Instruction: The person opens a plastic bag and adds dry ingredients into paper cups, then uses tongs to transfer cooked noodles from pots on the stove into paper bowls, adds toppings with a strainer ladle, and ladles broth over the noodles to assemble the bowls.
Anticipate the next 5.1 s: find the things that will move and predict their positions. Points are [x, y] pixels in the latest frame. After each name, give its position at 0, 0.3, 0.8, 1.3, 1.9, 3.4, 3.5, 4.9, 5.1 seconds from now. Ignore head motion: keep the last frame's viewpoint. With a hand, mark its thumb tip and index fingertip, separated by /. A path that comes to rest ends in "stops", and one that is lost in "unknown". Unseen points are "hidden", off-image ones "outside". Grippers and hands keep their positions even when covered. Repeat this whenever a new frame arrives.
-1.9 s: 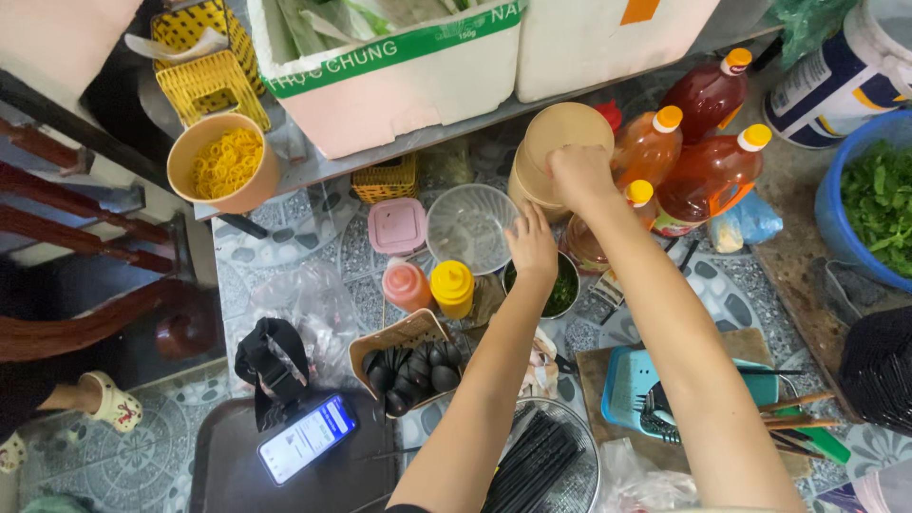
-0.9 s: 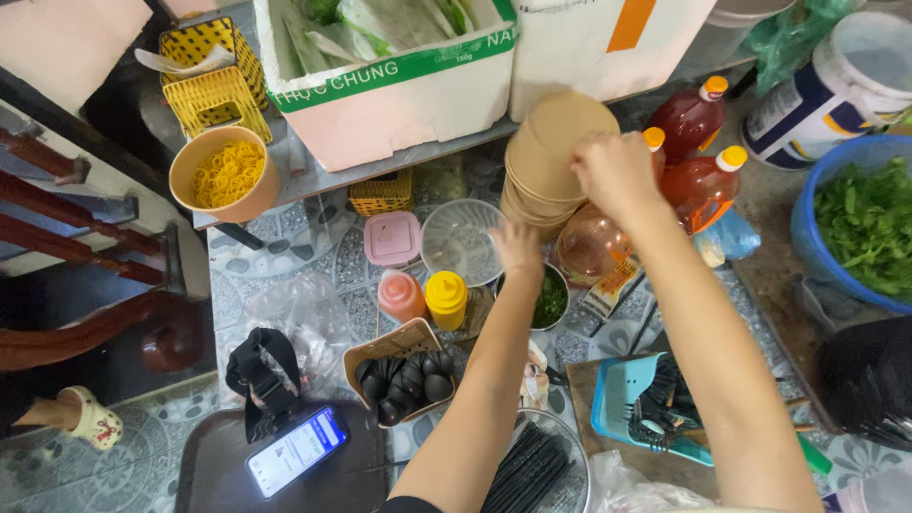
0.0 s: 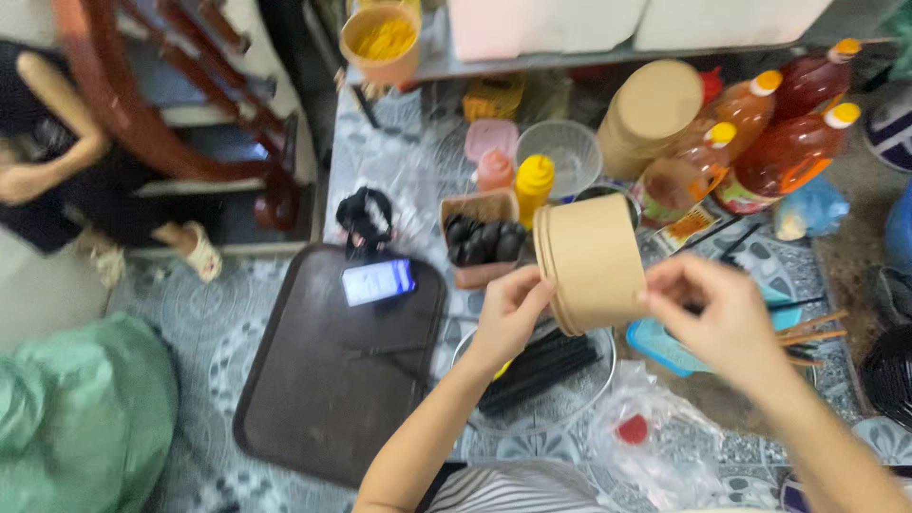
brown paper bowl: [596, 262] [497, 370] outside outside outside outside outside outside outside
brown paper bowl: [553, 271] [449, 400] outside hidden hidden outside outside outside outside
left hand: [550, 283]/[561, 285] [464, 413]/[469, 402] outside outside outside outside outside outside outside
right hand: [646, 301]/[653, 290] [526, 404]/[528, 392] outside outside outside outside outside outside outside

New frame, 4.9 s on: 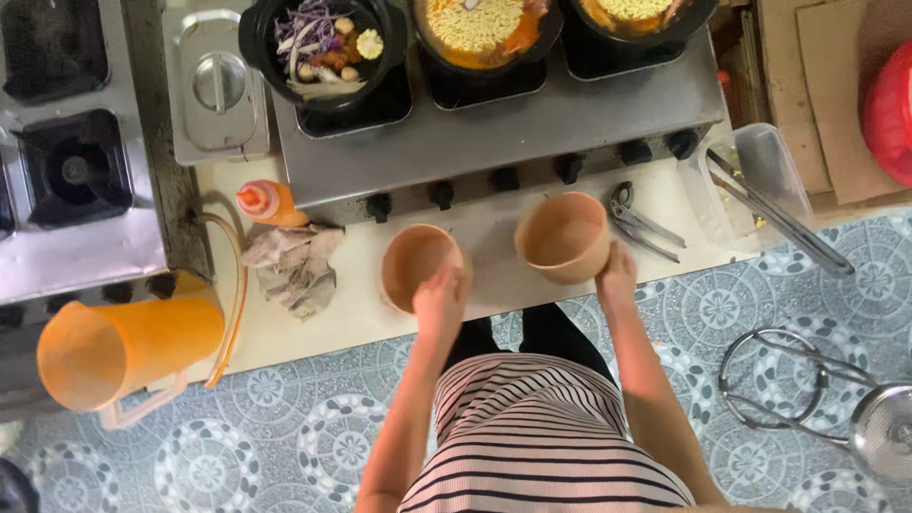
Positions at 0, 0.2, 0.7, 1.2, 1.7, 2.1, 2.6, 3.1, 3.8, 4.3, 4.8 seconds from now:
brown paper bowl: [422, 268] [448, 253] [464, 246] stops
long metal tongs: [778, 217] [778, 217] [782, 213] [771, 173] [610, 96] [596, 84] [576, 60] [590, 38] [560, 46] [558, 51] [553, 28]
block of instant noodles: [475, 19] [475, 19] [475, 19] [475, 19] [475, 19] [495, 6] outside outside outside outside outside
left hand: [463, 279]/[461, 275] [482, 283]/[478, 271] [596, 262]/[591, 248] [603, 247]/[595, 241] [516, 230]/[508, 224] [477, 218]/[473, 212] [474, 213]/[469, 210] [485, 208]/[480, 204] [493, 206]/[488, 205] stops
right hand: [618, 228]/[602, 222] [604, 235]/[605, 226] [772, 219]/[800, 193] [776, 201]/[759, 200] [607, 98]/[607, 117] [595, 86]/[592, 106] [575, 68]/[576, 80] [602, 60]/[615, 64] [576, 81]/[595, 59] [570, 88]/[590, 66] [575, 63]/[596, 51]

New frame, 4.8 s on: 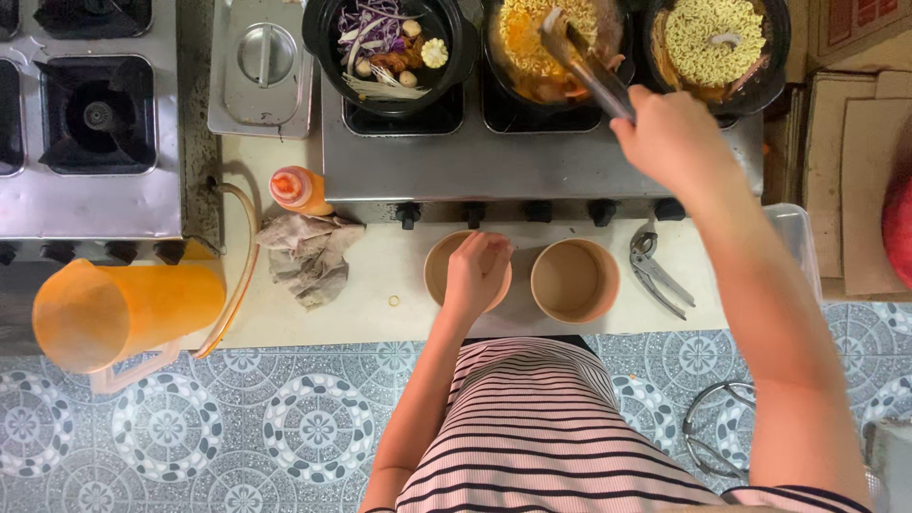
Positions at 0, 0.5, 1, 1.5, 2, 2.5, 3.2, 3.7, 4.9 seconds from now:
long metal tongs: [601, 86] [595, 98] [587, 116] [605, 113] [608, 104] [622, 92] [603, 114] [599, 91] [576, 66]
block of instant noodles: [543, 31] [541, 31] [562, 32] [555, 32] [556, 29] [547, 31] [552, 39] [550, 33] [555, 30]
right hand: [616, 124]/[637, 116] [608, 135]/[631, 115] [599, 153]/[616, 114] [629, 152]/[624, 103] [646, 135]/[645, 124] [655, 133]/[654, 114] [626, 151]/[630, 125] [614, 120]/[636, 93] [583, 91]/[604, 85]

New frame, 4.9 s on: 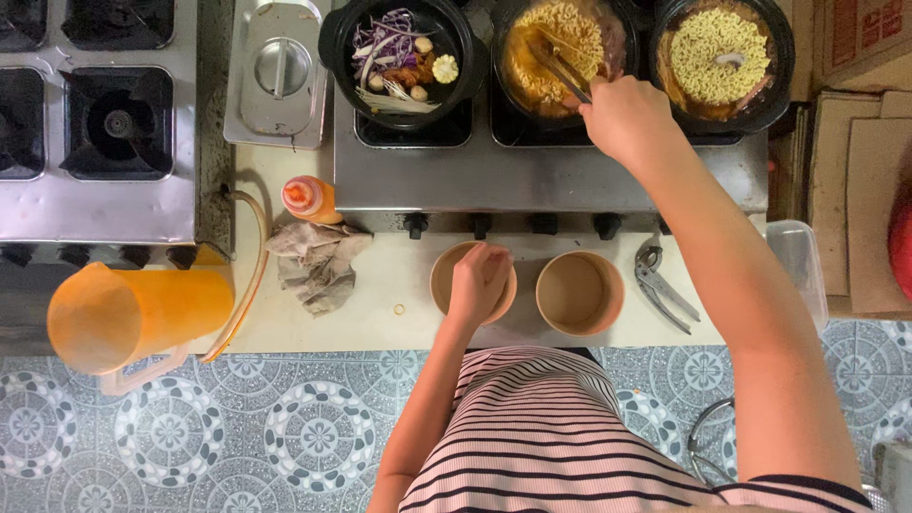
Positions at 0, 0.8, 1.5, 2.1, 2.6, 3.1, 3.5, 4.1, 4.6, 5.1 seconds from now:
long metal tongs: [576, 83] [580, 77] [617, 91] [608, 117] [621, 120] [612, 122] [617, 115] [591, 81] [611, 64] [645, 61]
right hand: [582, 108]/[603, 101] [584, 104]/[602, 117] [630, 124]/[652, 124] [623, 151]/[645, 144] [623, 145]/[645, 138] [635, 154]/[649, 146] [640, 143]/[660, 131] [609, 111]/[623, 71] [626, 96]/[648, 82] [669, 94]/[679, 80]

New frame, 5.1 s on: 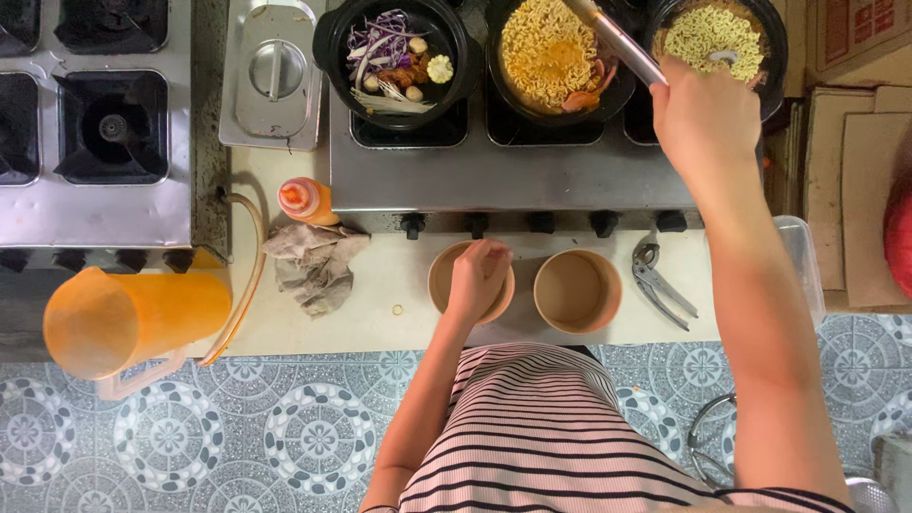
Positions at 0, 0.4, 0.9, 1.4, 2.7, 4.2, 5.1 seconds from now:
long metal tongs: [631, 54] [619, 109] [619, 95] [608, 106] [607, 115] [623, 74] [625, 87]
right hand: [656, 87]/[665, 73] [648, 139]/[665, 122] [648, 121]/[671, 114] [633, 129]/[655, 124] [619, 137]/[645, 132] [646, 111]/[684, 103] [653, 114]/[652, 144]

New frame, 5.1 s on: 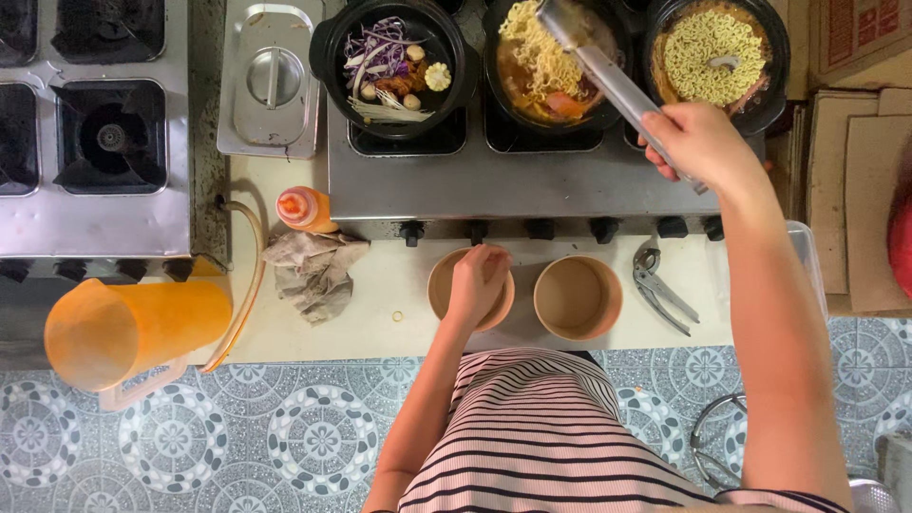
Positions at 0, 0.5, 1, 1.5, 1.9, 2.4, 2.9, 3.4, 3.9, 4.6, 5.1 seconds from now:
long metal tongs: [617, 88] [635, 78] [602, 116] [604, 112] [627, 106] [628, 108] [618, 91] [598, 98] [579, 84] [612, 90] [579, 82]
block of instant noodles: [543, 48] [548, 46] [553, 47] [545, 49] [545, 51] [550, 56] [544, 61] stops
left hand: [508, 260]/[504, 256] [511, 259]/[508, 254] [514, 259]/[511, 256] [511, 262]/[509, 258] [510, 263]/[506, 260] [513, 263]/[511, 259] [513, 264]/[509, 259] [494, 257]/[473, 229] [494, 254]/[452, 210] [510, 254]/[483, 197] [508, 255]/[484, 198]
right hand: [645, 116]/[644, 145] [668, 125]/[668, 146] [626, 154]/[656, 156] [633, 139]/[638, 162] [660, 148]/[663, 170] [653, 141]/[684, 143] [640, 117]/[669, 126] [621, 117]/[646, 123] [596, 108]/[619, 113] [638, 114]/[664, 120] [596, 104]/[622, 104]

